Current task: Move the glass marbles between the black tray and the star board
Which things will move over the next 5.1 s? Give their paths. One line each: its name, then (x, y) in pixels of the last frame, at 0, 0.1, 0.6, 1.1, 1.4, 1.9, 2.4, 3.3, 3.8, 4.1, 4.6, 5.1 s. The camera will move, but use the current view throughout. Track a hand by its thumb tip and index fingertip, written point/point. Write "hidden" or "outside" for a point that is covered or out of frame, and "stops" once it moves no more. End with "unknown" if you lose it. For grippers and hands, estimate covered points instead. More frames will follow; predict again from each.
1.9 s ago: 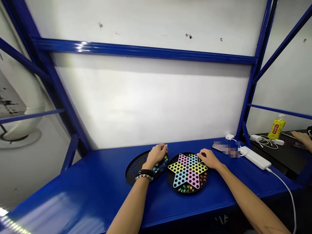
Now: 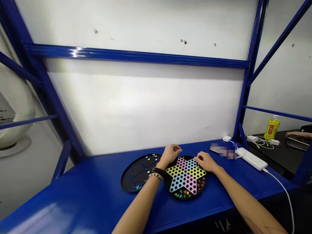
left hand: (181, 151)/(181, 152) (172, 153)/(172, 153) (170, 153)/(171, 154) (189, 158)/(188, 158) (171, 152)/(171, 152) (159, 157)/(162, 157) (161, 156)/(163, 157) (161, 156)/(163, 159) (160, 155)/(161, 160) (160, 154)/(162, 160) (188, 163)/(189, 164) (208, 172)/(204, 170)
right hand: (195, 157)/(199, 162) (195, 157)/(199, 162) (195, 157)/(200, 162) (195, 157)/(199, 162) (197, 158)/(198, 162) (199, 162)/(199, 164) (198, 161)/(200, 166) (200, 164)/(204, 170) (198, 163)/(204, 171) (202, 155)/(207, 163) (216, 148)/(216, 152) (211, 173)/(218, 183)

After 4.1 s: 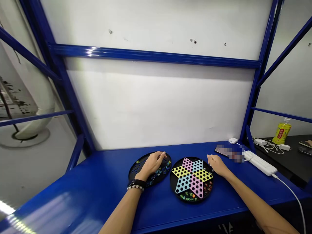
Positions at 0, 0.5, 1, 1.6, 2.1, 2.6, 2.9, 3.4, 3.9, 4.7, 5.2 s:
left hand: (166, 152)/(167, 158) (194, 162)/(194, 163) (213, 173)/(209, 171) (209, 167)/(205, 168) (164, 158)/(162, 164) (158, 155)/(158, 159) (160, 156)/(159, 158) (162, 156)/(161, 159) stops
right hand: (207, 155)/(212, 164) (222, 150)/(221, 153) (216, 174)/(223, 185) (217, 187)/(219, 195) (207, 157)/(207, 164) (159, 162)/(162, 159) (176, 154)/(175, 155) (206, 192)/(210, 187) (201, 194)/(204, 190) (205, 189)/(208, 194) (204, 189)/(209, 195)

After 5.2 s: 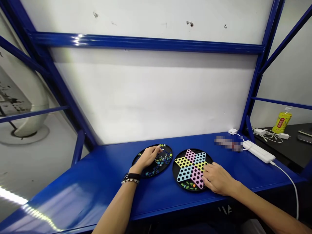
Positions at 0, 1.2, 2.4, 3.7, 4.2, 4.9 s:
bunch of red glass marbles: hidden hidden (227, 168) hidden (227, 171) (220, 167)
left hand: (161, 146)/(162, 153) (161, 146)/(162, 153) (218, 184)/(215, 179) (213, 178)/(210, 180) (213, 180)/(209, 184) (209, 177)/(205, 185)
right hand: (203, 176)/(208, 182) (209, 165)/(212, 174) (226, 158)/(225, 162) (226, 158)/(226, 163) (228, 158)/(220, 156) (220, 154)/(217, 155)

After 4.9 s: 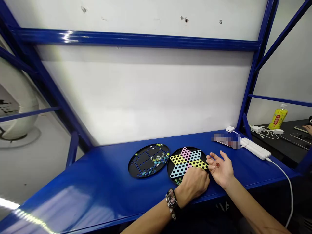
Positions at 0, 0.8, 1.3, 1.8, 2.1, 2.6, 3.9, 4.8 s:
bunch of red glass marbles: (217, 165) (217, 167) (213, 172) hidden hidden hidden (157, 156) (157, 156)
left hand: (207, 176)/(202, 183) (206, 176)/(200, 185) (201, 159)/(199, 174) (208, 172)/(206, 177) (165, 150)/(168, 154) (167, 148)/(169, 154) (179, 185)/(174, 187) (181, 185)/(183, 189)
right hand: (217, 152)/(214, 153) (214, 153)/(213, 157) (207, 155)/(205, 163) (200, 165)/(201, 173) (167, 140)/(173, 149) (159, 152)/(159, 151) (189, 155)/(191, 157) (189, 156)/(191, 159)

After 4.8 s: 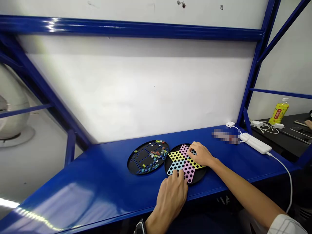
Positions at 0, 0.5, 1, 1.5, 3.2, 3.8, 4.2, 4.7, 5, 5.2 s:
left hand: (181, 181)/(183, 184) (180, 176)/(181, 176) (153, 152)/(151, 155) (172, 169)/(174, 170) unknown

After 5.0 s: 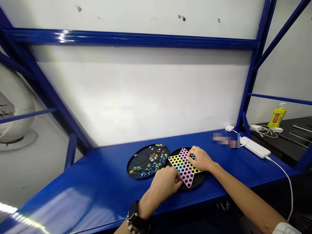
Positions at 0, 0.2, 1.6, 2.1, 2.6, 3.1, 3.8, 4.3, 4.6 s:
left hand: (178, 183)/(180, 185) (173, 176)/(175, 178) (149, 156)/(152, 150) (155, 156)/(158, 153) (155, 157)/(156, 156) (168, 155)/(168, 155) (176, 169)/(178, 169) (166, 153)/(167, 153) (169, 153)/(170, 153)
right hand: (188, 157)/(190, 159) (189, 157)/(190, 159) (197, 147)/(198, 145) stops

